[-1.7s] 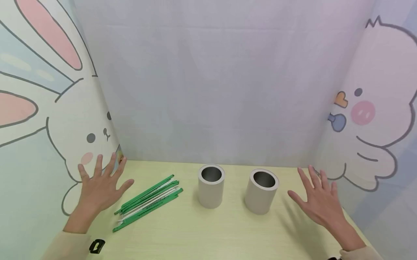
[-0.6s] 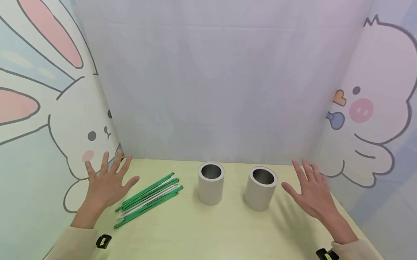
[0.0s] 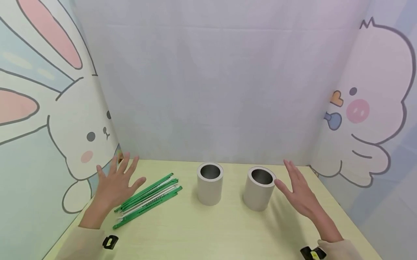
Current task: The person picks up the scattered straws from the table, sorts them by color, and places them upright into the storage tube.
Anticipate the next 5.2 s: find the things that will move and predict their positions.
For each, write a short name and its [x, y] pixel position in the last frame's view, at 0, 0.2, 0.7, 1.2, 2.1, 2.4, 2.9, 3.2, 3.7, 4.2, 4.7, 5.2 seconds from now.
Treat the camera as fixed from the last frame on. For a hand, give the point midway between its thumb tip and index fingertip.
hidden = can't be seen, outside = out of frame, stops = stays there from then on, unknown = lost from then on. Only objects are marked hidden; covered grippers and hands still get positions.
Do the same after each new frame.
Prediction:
green wrapped straw: [149, 207] [149, 207] [149, 207] [149, 207] [149, 207] [151, 205] [151, 208] [151, 207] [151, 207] [158, 208] [187, 193] [225, 174]
left hand: [138, 169] [142, 171] [150, 177] [153, 182] [158, 199] [158, 204] [155, 208] [155, 208] [154, 208] [164, 206] [192, 187] [227, 168]
right hand: [284, 172] [282, 170] [280, 170] [277, 172] [274, 176] stops

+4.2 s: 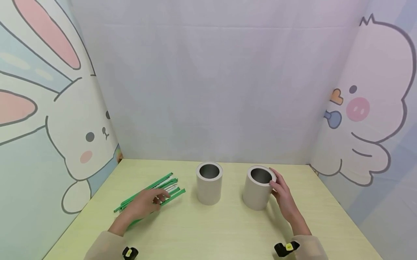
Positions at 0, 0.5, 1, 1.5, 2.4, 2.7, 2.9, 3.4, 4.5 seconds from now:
green wrapped straw: [157, 208] [186, 193] [224, 174] [242, 145] [253, 175] [260, 175] stops
left hand: [163, 206] [191, 187] [226, 167] [243, 138] [251, 155] [234, 154] [210, 155] [167, 184] [153, 205]

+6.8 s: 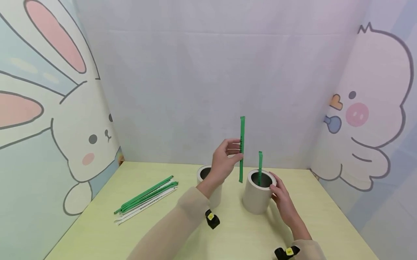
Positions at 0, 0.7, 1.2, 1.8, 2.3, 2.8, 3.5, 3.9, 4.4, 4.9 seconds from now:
green wrapped straw: [242, 149] [254, 156] [253, 171] [268, 182] stops
green wrapped straw: [145, 194] [145, 194] [145, 194] [145, 194] [145, 194] [145, 194] [145, 194] [145, 193] [146, 190] [153, 176]
left hand: [243, 149] [255, 153] [253, 163] [231, 155] [191, 162] [156, 176] [146, 190] [147, 191] [147, 188] [153, 174]

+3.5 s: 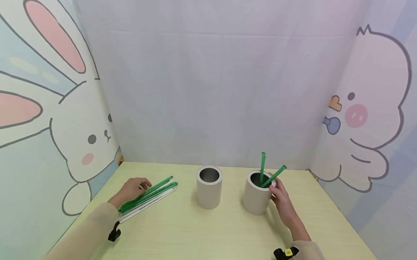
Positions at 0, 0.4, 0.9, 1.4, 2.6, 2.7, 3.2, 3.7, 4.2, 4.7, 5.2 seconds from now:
green wrapped straw: [144, 194] [144, 194] [145, 191] [153, 176] [206, 165] [212, 162] [232, 150] [242, 148] [251, 161] [255, 179] [255, 179]
left hand: [145, 191] [146, 191] [146, 189] [152, 174] [205, 164] [211, 162] [232, 150] [243, 148] [252, 160] [249, 161] [210, 153]

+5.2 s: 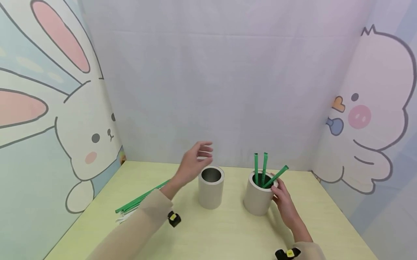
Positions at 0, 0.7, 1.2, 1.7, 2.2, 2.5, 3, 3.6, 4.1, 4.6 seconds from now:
green wrapped straw: [143, 196] [143, 196] [143, 196] [143, 196] [144, 196] [145, 196] [146, 186] [160, 179] [183, 184] [205, 176]
left hand: [212, 153] [160, 178] [149, 191] [147, 192] [147, 192] [147, 192] [150, 183] [162, 173] [184, 177] [205, 169]

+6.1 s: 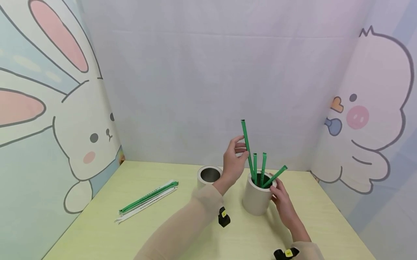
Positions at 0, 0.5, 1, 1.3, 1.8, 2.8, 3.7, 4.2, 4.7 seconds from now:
green wrapped straw: [248, 151] [251, 164] [256, 179] stops
green wrapped straw: [148, 196] [148, 196] [148, 196] [148, 196] [148, 196] [148, 196] [150, 194] [150, 191] [157, 183]
left hand: [248, 144] [250, 158] [245, 161] [232, 158] [189, 162] [154, 194] [153, 194] [153, 190] [159, 181]

